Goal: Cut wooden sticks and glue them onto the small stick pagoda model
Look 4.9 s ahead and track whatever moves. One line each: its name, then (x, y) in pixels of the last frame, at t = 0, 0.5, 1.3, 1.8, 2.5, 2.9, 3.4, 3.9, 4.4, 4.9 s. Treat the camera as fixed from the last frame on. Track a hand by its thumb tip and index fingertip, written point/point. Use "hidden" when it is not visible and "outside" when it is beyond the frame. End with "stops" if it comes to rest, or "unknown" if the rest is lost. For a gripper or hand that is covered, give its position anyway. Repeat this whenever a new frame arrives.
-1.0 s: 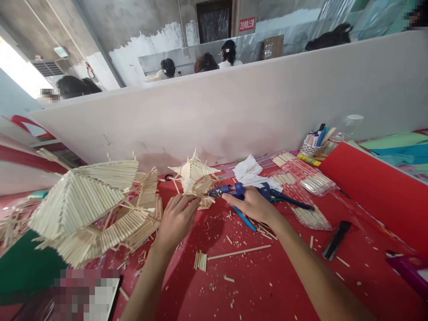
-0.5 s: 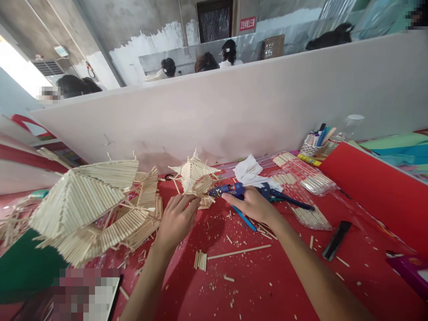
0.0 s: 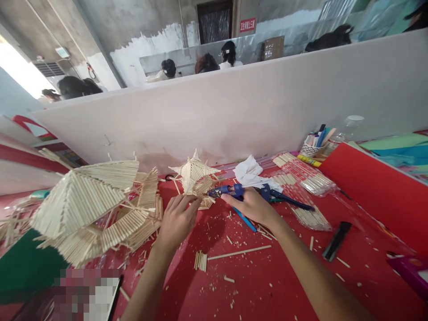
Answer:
blue hot glue gun: (231, 191) (231, 191) (231, 192) (231, 193) (230, 200) (230, 199) (238, 193) (236, 198) stops
left hand: (195, 206)/(202, 201) (189, 205)/(193, 194) (189, 206)/(188, 195) (191, 205)/(189, 192) (192, 206)/(191, 195) (182, 203)/(189, 191) (182, 207)/(192, 193) (184, 204)/(192, 194) (185, 204)/(193, 194) (178, 208)/(190, 191)
right hand: (223, 195)/(229, 206) (224, 196)/(231, 208) (223, 197)/(233, 208) (222, 198)/(229, 205) (221, 202)/(230, 206) (222, 201)/(230, 204) (227, 196)/(238, 201) (227, 200)/(237, 204) stops

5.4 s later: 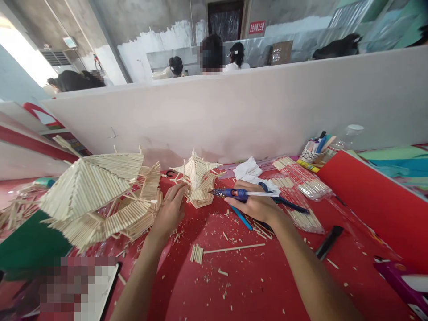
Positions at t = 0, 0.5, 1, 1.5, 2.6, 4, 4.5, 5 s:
short wooden stick: (192, 253) (192, 253) hidden hidden (202, 225) hidden hidden hidden
left hand: (180, 202)/(191, 187) (180, 239)/(186, 234) (189, 249)/(191, 255) (188, 250)/(191, 257) (196, 233)/(200, 230) (207, 198)/(207, 200) (208, 199)/(208, 197) (204, 200)/(209, 193)
right hand: (227, 197)/(237, 202) (227, 197)/(237, 203) (230, 202)/(240, 205) (225, 198)/(231, 201) (229, 190)/(243, 201) stops

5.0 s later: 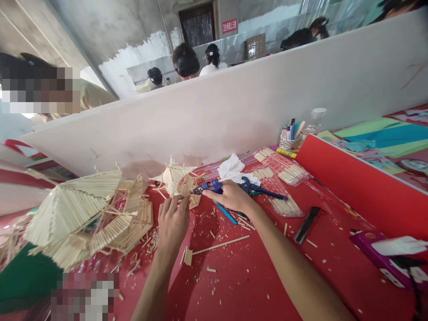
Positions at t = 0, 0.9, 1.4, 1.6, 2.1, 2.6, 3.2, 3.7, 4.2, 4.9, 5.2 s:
left hand: (184, 205)/(189, 197) (185, 206)/(187, 198) (186, 203)/(190, 200) (186, 204)/(190, 199) (173, 210)/(173, 200) (182, 203)/(181, 200) (181, 208)/(185, 204) (181, 207)/(185, 206) (181, 207)/(186, 205) (183, 207)/(189, 202) (185, 206)/(189, 202)

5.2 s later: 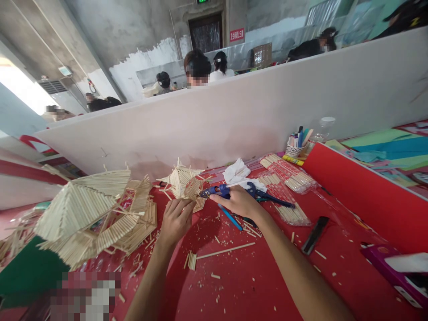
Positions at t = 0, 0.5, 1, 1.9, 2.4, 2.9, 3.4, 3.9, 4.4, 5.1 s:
blue hot glue gun: (219, 191) (221, 191) (219, 197) (220, 201) (219, 200) (220, 199) (221, 199) (220, 198) (215, 200) (219, 196)
short wooden stick: (187, 260) (187, 260) (187, 260) (187, 260) (187, 260) (187, 260) (187, 260) hidden hidden (188, 218)
left hand: (191, 208)/(196, 205) (192, 208)/(195, 205) (189, 209)/(195, 203) (189, 209)/(195, 204) (190, 209)/(196, 204) (197, 228)/(193, 233) (183, 242)/(183, 247) (181, 260)/(184, 265) unknown
right hand: (211, 195)/(223, 205) (213, 195)/(222, 202) (211, 201)/(220, 204) (211, 204)/(221, 204) (211, 204)/(221, 205) (212, 203)/(222, 206) (212, 204)/(223, 206) (211, 202)/(220, 204) (206, 204)/(215, 204) (212, 201)/(222, 204)

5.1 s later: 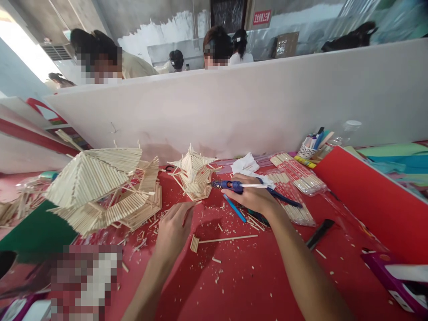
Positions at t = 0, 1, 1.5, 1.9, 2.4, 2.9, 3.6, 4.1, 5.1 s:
left hand: (192, 209)/(195, 207) (204, 195)/(204, 197) (204, 194)/(206, 190) (204, 193)/(205, 191) (203, 193)/(205, 189) (202, 193)/(206, 188) (201, 193)/(206, 185) (201, 193)/(205, 184) (200, 195)/(208, 190)

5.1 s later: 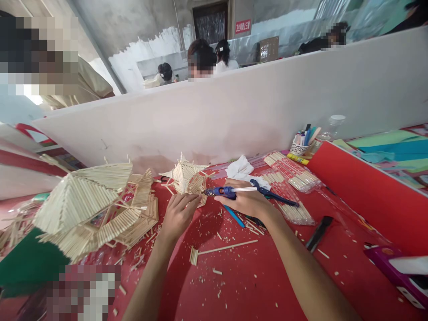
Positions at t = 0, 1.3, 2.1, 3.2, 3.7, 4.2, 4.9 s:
left hand: (194, 205)/(202, 199) (190, 203)/(192, 199) (177, 210)/(178, 197) (178, 210)/(179, 196) (178, 210)/(180, 196) (173, 211)/(178, 196) (171, 228)/(176, 222)

